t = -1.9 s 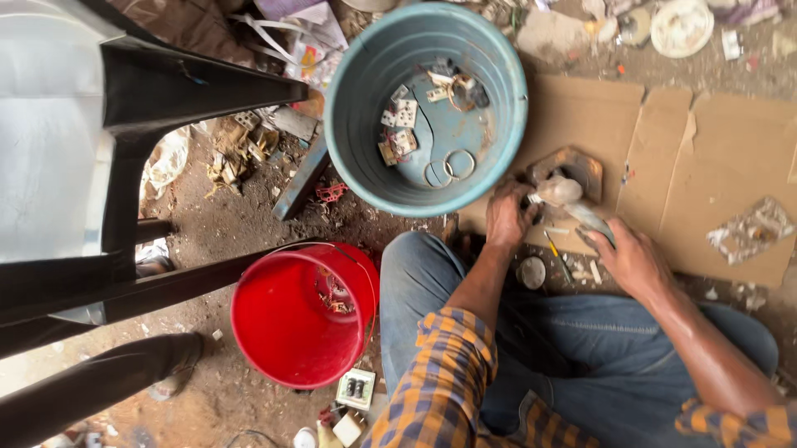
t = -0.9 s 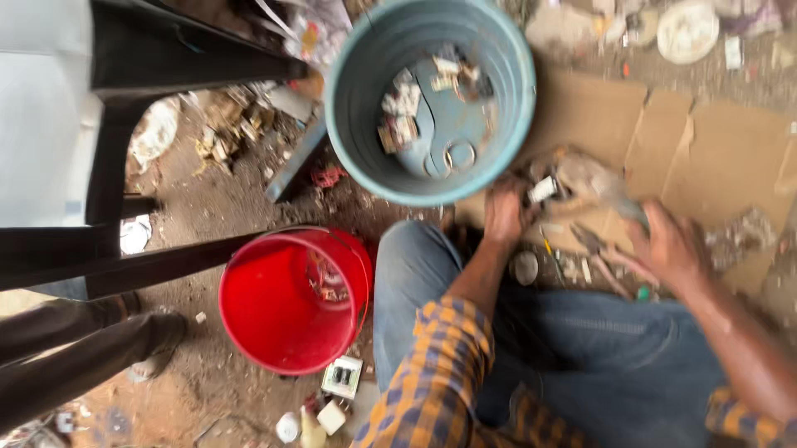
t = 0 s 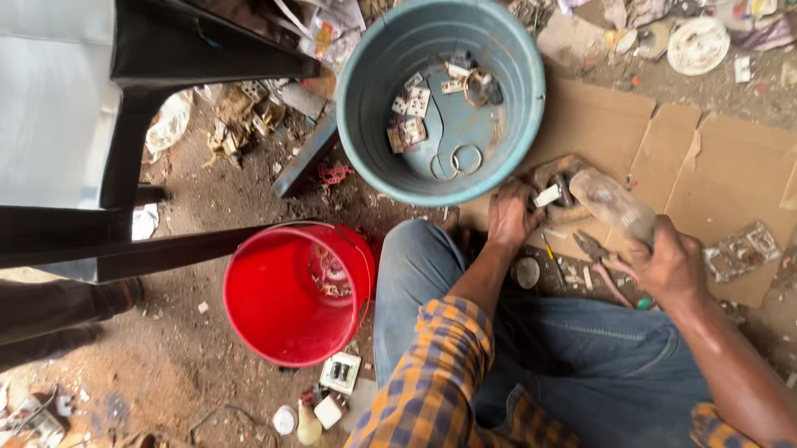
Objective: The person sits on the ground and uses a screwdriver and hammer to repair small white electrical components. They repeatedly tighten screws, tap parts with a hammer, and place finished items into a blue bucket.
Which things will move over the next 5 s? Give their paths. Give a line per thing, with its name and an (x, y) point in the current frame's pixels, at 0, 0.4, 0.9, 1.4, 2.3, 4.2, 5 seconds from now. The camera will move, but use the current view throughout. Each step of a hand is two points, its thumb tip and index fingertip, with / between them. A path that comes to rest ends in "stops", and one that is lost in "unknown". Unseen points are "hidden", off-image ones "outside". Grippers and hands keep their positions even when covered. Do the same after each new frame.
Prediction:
metal-handled hammer: (629, 218) (634, 196) (663, 196) (679, 233) stops
small white electrical switch: (548, 195) (553, 191) (575, 189) (609, 316) outside (454, 339) (545, 443)
left hand: (541, 208)/(532, 187) (544, 208)/(535, 188) (563, 208)/(551, 190) (584, 331)/(575, 308) outside (464, 361)/(458, 342) outside/(537, 440)
right hand: (633, 231)/(643, 222) (635, 212)/(650, 204) (658, 210)/(684, 212) (644, 352)/(632, 283) outside (557, 439)/(566, 381) outside/(570, 434)

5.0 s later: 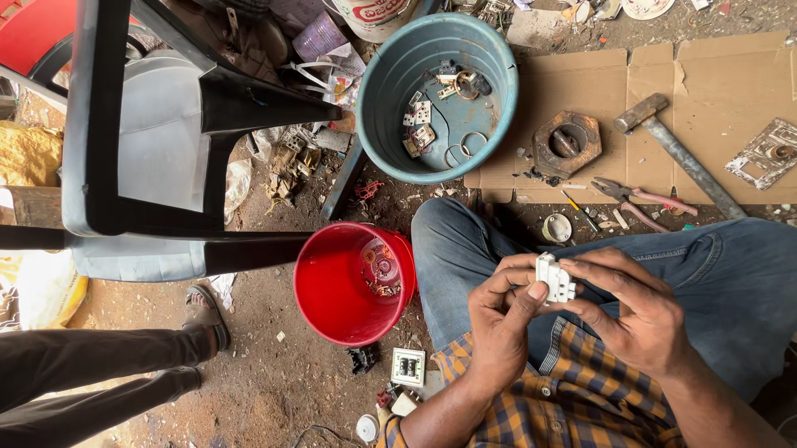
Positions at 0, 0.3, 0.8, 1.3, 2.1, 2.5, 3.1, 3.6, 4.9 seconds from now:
small white electrical switch: (554, 279) (560, 284) (578, 287) (575, 293) (523, 263) (505, 263) (501, 267) (507, 274) (491, 261)
thin yellow screwdriver: (579, 209) (579, 209) (579, 209) (579, 209) (579, 209) (570, 213) (574, 277) (514, 279) hidden
left hand: (538, 286)/(548, 281) (544, 293)/(541, 262) (573, 325)/(552, 254) (585, 325)/(553, 269) (521, 271)/(529, 242) (475, 238)/(513, 248) (455, 237)/(507, 254) (482, 253)/(515, 270) (494, 239)/(511, 262)
right hand: (569, 302)/(571, 263) (580, 301)/(581, 264) (603, 300)/(600, 266) (611, 301)/(574, 269) (575, 282)/(566, 278) (576, 225)/(583, 216) (587, 292)/(577, 265) (539, 298)/(526, 277) (526, 273)/(524, 261)

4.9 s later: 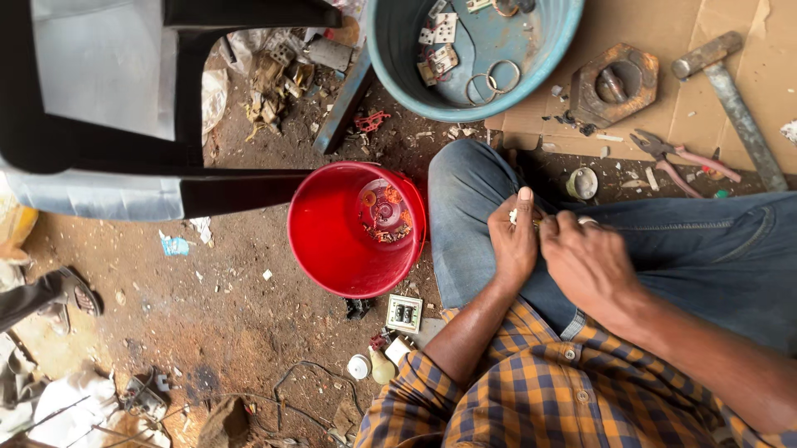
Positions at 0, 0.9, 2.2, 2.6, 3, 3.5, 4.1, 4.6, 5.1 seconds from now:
small white electrical switch: (516, 217) (519, 221) (517, 229) (526, 227) (524, 229) (541, 243) (541, 245) (533, 232) (546, 226)
thin yellow screwdriver: hidden (541, 224) (553, 243) (539, 228) (546, 234) (554, 242) (561, 240) (551, 231) (560, 237)
left hand: (524, 192)/(538, 219) (496, 196)/(529, 215) (483, 196)/(526, 223) (492, 196)/(530, 224) (503, 192)/(537, 222) (540, 204)/(545, 248) (541, 205)/(554, 243) (518, 192)/(545, 225) (536, 195)/(550, 228)
right hand: (559, 235)/(558, 221) (561, 234)/(562, 228) (559, 252)/(565, 245) (555, 243)/(550, 221) (562, 242)/(554, 232) (563, 243)/(552, 231) (570, 239)/(561, 231) (580, 238)/(560, 223) (563, 250)/(560, 228)

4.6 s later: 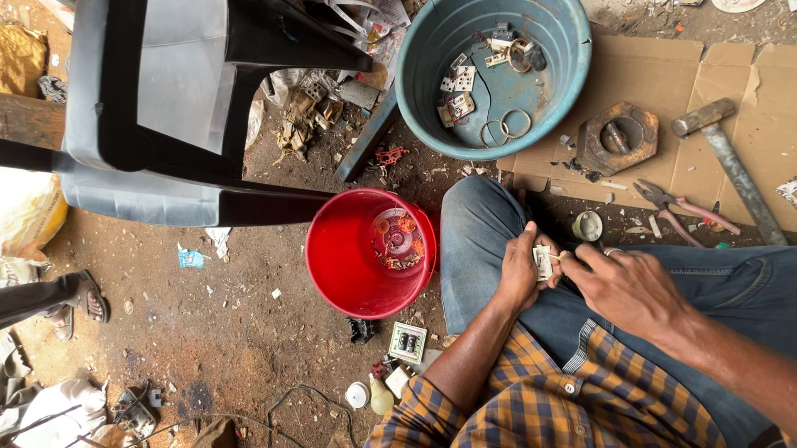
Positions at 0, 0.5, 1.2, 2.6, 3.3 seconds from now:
small white electrical switch: (543, 263) (555, 258) (556, 283) (556, 297) (557, 283)
thin yellow screwdriver: (559, 258) (565, 263) (575, 270) (584, 282) (570, 288)
left hand: (529, 224)/(554, 256) (546, 228)/(559, 260) (560, 257)/(567, 285) (563, 271)/(569, 290) (562, 249)/(565, 282)
right hand: (588, 270)/(569, 254) (572, 281)/(568, 260) (573, 278)/(560, 275) (583, 300)/(576, 294) (584, 308)/(578, 293)

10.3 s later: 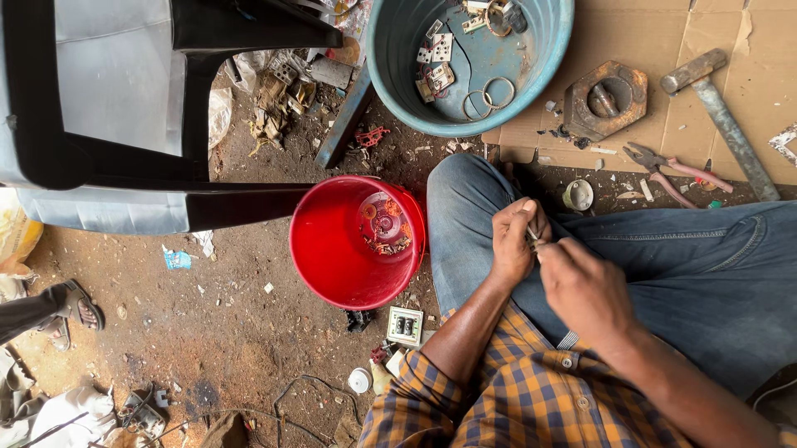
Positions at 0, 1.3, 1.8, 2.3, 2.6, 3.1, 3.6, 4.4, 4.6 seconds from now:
small white electrical switch: (533, 234) (519, 234) (518, 231) (511, 227) (517, 226) (527, 232) (539, 223) (548, 251) (548, 247)
thin yellow screwdriver: (540, 244) (544, 245) (534, 244) (525, 240) (536, 238) hidden hidden (565, 239) (566, 237)
left hand: (529, 202)/(532, 227) (494, 204)/(521, 224) (495, 206)/(527, 228) (484, 200)/(516, 223) (483, 195)/(522, 217) (498, 196)/(534, 221) (528, 202)/(544, 231) (548, 211)/(562, 246) (546, 209)/(564, 242)
right hand: (543, 256)/(544, 249) (552, 260)/(545, 243) (543, 254)/(539, 243) (532, 259)/(529, 243) (543, 255)/(539, 240) (547, 250)/(545, 233) (561, 248)/(552, 233) (570, 244)/(556, 235) (576, 241)/(562, 229)

